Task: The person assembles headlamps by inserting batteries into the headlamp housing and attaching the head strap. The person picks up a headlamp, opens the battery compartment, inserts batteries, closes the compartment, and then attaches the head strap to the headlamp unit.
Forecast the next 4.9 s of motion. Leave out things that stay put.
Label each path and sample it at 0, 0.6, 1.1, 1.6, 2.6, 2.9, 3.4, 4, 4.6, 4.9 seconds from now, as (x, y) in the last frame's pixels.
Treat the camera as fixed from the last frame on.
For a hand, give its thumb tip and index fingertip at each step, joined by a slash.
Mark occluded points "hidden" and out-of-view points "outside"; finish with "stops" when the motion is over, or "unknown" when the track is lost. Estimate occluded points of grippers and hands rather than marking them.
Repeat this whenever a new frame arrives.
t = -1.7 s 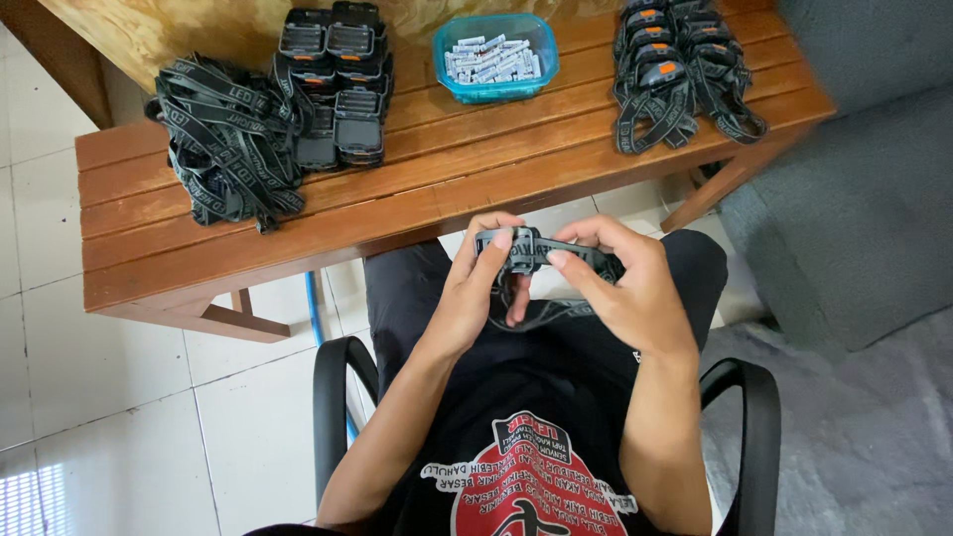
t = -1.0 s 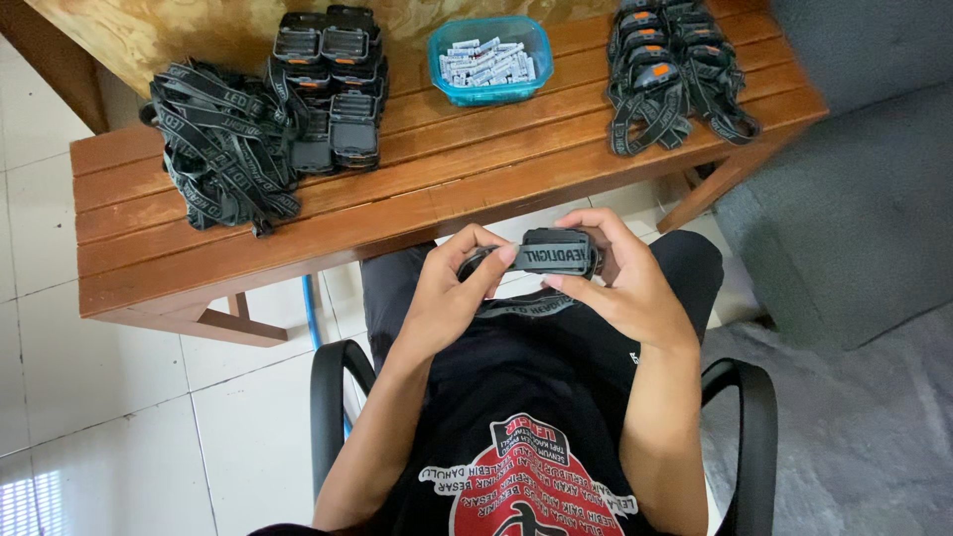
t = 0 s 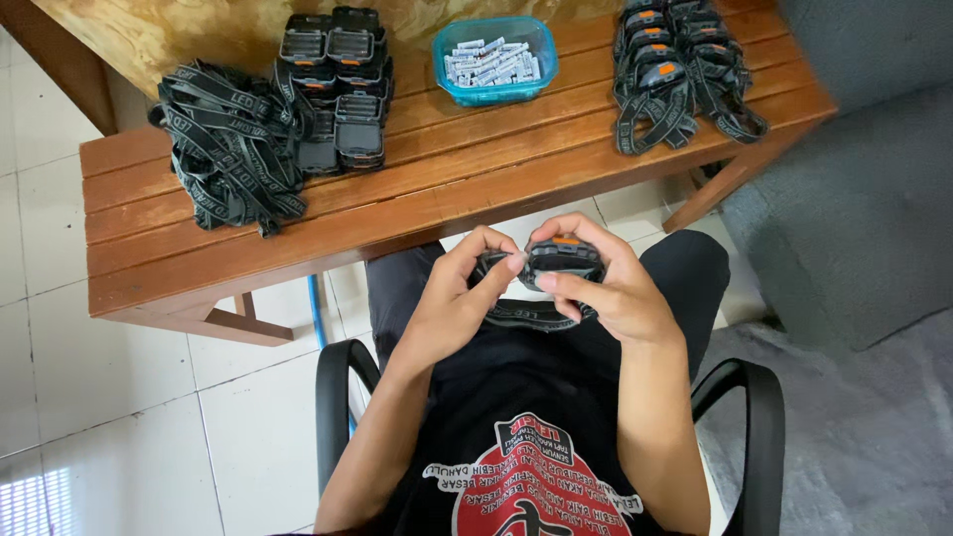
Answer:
black headlamp with orange button and strap: (564, 262) (555, 264) (659, 194) (748, 143) (805, 83) (753, 88) (728, 67) (726, 77) (726, 72) (730, 68)
left hand: (517, 254)/(519, 259) (512, 247)/(504, 240) (557, 264)/(558, 243) (683, 233)/(668, 211) (716, 117)/(717, 76) (705, 118)/(701, 88) (695, 115)/(690, 96) (702, 35)/(692, 47) (692, 10)/(676, 2) (690, 14)/outside
right hand: (542, 279)/(540, 238) (543, 264)/(533, 238) (635, 204)/(658, 162) (753, 142)/(780, 102) (806, 86)/(830, 53) (755, 96)/(773, 60) (729, 78)/(738, 39) (731, 89)/(732, 61) (739, 76)/(734, 68) (740, 71)/(739, 53)

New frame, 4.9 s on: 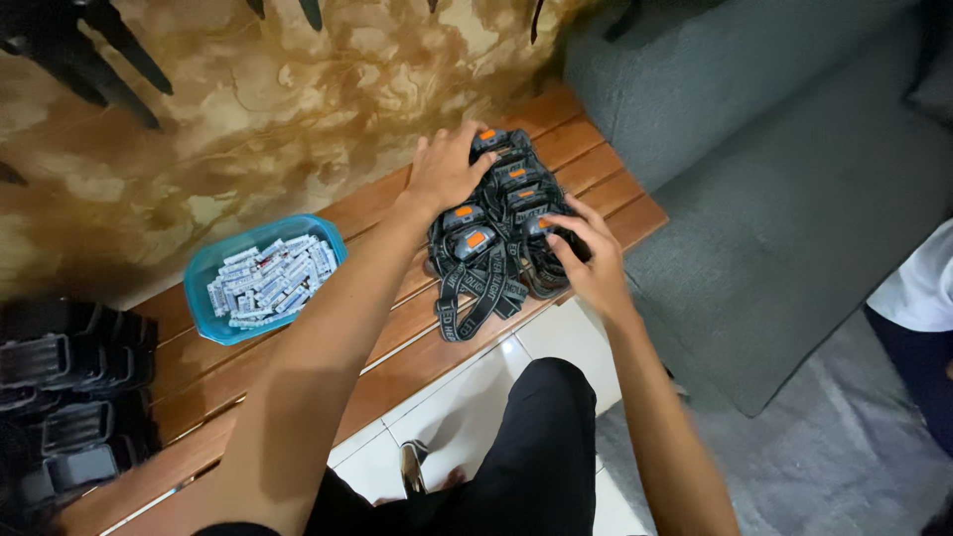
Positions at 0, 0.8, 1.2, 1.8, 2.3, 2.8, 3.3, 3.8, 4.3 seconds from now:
open black headlamp housing: (82, 450) (82, 450) (82, 450) (82, 450) (82, 450) (82, 450) (123, 463) (311, 374) (305, 354)
left hand: (492, 155)/(483, 134) (485, 146)/(490, 131) (476, 126)/(460, 116) (442, 190)/(422, 165) (376, 382)/(367, 349) (92, 506)/outside (159, 488)/(67, 478) (300, 418)/(278, 365) (313, 400)/(263, 360)
right hand: (551, 236)/(544, 218) (544, 236)/(556, 203) (553, 209)/(564, 186) (547, 184)/(553, 165) (371, 306)/(364, 287) (364, 310)/(375, 268) (365, 311)/(376, 272) (372, 313)/(376, 284) (344, 337)/(333, 308)

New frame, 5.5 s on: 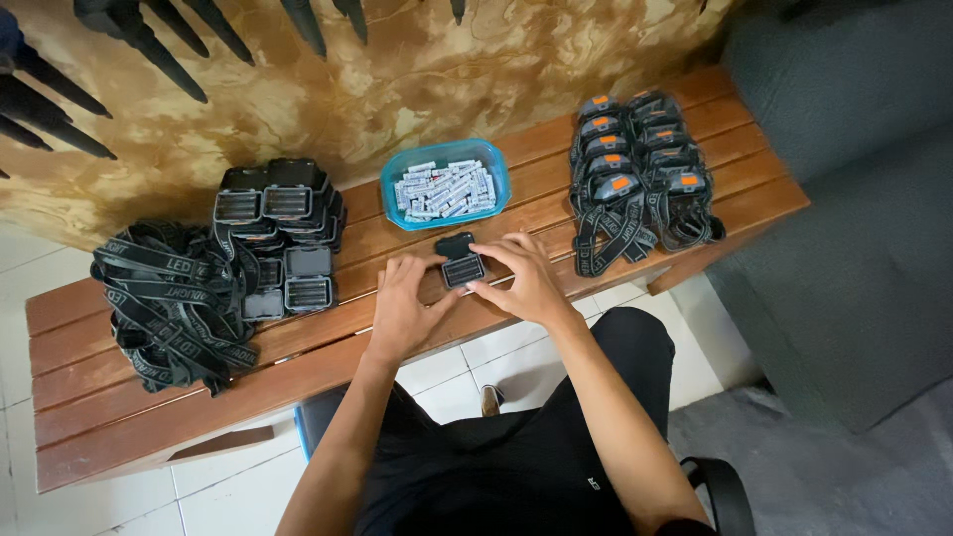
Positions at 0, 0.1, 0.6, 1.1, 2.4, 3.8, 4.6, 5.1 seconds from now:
white AAA battery: hidden hidden hidden hidden (496, 235) (511, 238) (468, 264) (455, 268)
left hand: (462, 296)/(447, 264) (462, 297)/(450, 264) (461, 294)/(451, 264) (410, 233)/(407, 225) (484, 228)/(490, 220) (464, 288)/(448, 239) (458, 280)/(446, 234) (452, 283)/(445, 235)
right hand: (473, 289)/(471, 251) (470, 291)/(470, 252) (474, 286)/(469, 254) (508, 239)/(510, 241) (497, 252)/(504, 235) (502, 247)/(512, 229) (480, 260)/(475, 251) (460, 262)/(451, 259)

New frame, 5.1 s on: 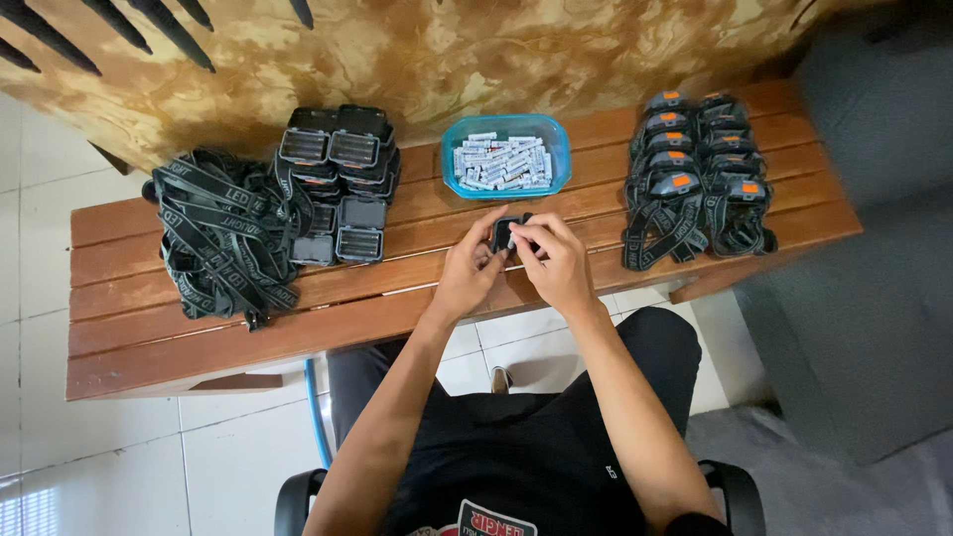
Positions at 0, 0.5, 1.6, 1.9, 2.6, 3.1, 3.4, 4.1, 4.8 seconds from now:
open black headlamp housing: (512, 232) (512, 230) (515, 252) (519, 255) (510, 249) (512, 252) (510, 251) (524, 249) (522, 246)
white AAA battery: hidden hidden hidden hidden hidden hidden (579, 163) (576, 212) (519, 245)
left hand: (501, 255)/(503, 207) (500, 253)/(498, 205) (510, 253)/(509, 220) (507, 252)/(509, 223) (509, 245)/(491, 228) (518, 274)/(501, 216) (509, 275)/(499, 220) (521, 270)/(504, 225) (520, 277)/(508, 228)
right hand: (518, 235)/(510, 230) (512, 237)/(505, 218) (516, 242)/(523, 238) (515, 246)/(521, 241) (547, 184)/(546, 179) (530, 171)/(538, 168) (574, 175)/(585, 163) (578, 208)/(574, 201) (524, 256)/(514, 243)

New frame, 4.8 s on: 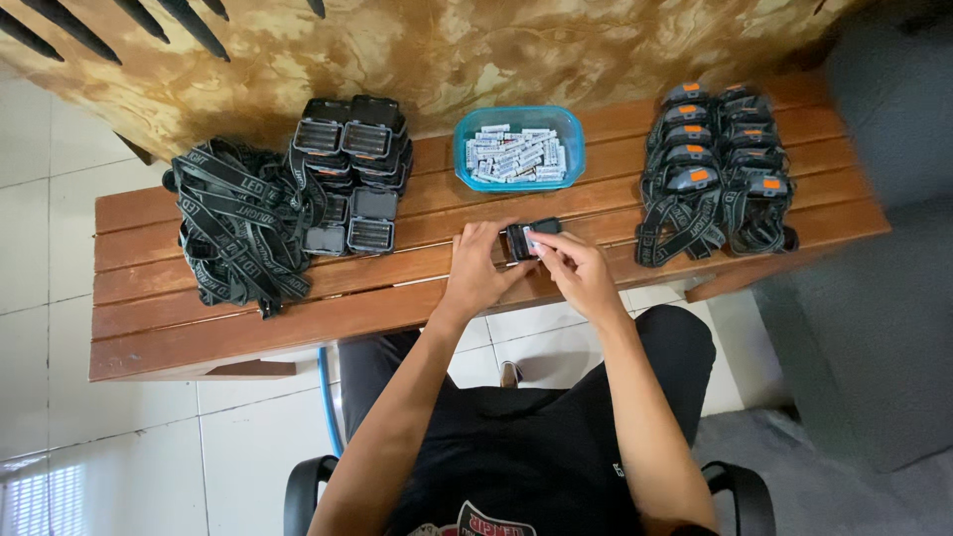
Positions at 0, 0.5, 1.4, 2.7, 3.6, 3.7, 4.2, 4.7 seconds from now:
open black headlamp housing: (532, 240) (525, 240) (516, 225) (518, 234) (488, 225) (487, 225) (489, 227) (501, 233)
white AAA battery: (527, 239) (527, 237) (508, 229) (522, 242) (491, 230) (490, 230) (495, 230) (502, 236)
white AAA battery: (529, 238) (521, 237) (504, 234) (524, 249) (495, 237) (493, 235) (498, 235) (507, 240)
white AAA battery: hidden hidden hidden hidden hidden hidden (533, 148) (601, 207)
left hand: (530, 271)/(519, 221) (523, 269)/(516, 219) (520, 255)/(488, 217) (501, 231)/(501, 224) (509, 256)/(471, 200) (508, 257)/(473, 202) (514, 256)/(473, 205) (518, 268)/(497, 210)
right hand: (534, 249)/(524, 236) (525, 253)/(524, 222) (519, 256)/(525, 247) (539, 243)/(536, 233) (515, 161)/(506, 155) (512, 163)/(504, 152) (536, 158)/(530, 138) (602, 208)/(607, 186)

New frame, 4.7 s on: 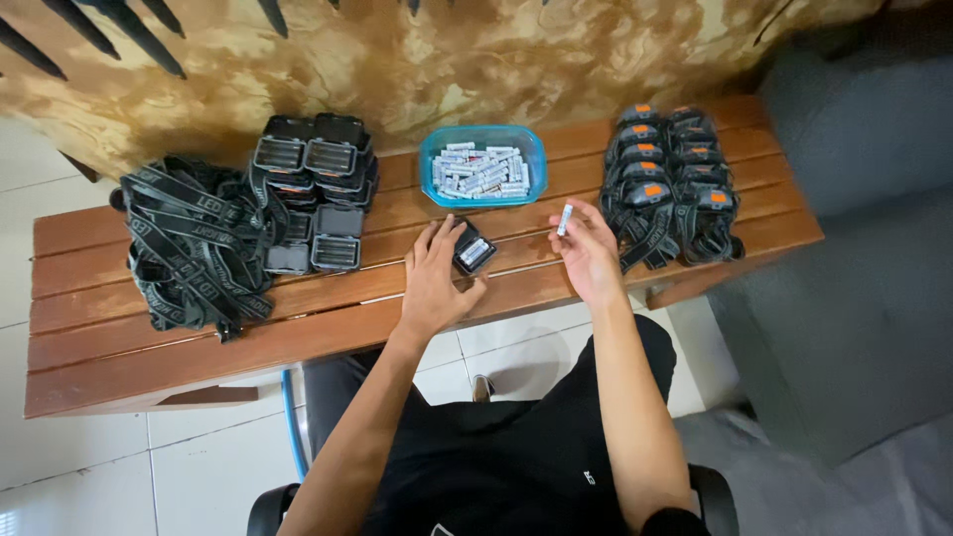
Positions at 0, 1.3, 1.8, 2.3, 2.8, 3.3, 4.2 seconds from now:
white AAA battery: (564, 220) (550, 222) (543, 220) (545, 220) (488, 257) (483, 252) (486, 262)
left hand: (487, 282)/(465, 225) (486, 279)/(459, 239) (458, 266)/(441, 222) (457, 257)/(447, 225) (448, 248)/(446, 229) (448, 248)/(448, 230) (450, 253)/(453, 236)
right hand: (566, 222)/(570, 201) (568, 217)/(551, 211) (553, 225)/(550, 212) (544, 231)/(546, 217) (492, 274)/(484, 265) (482, 270)/(497, 228) (477, 278)/(481, 239)

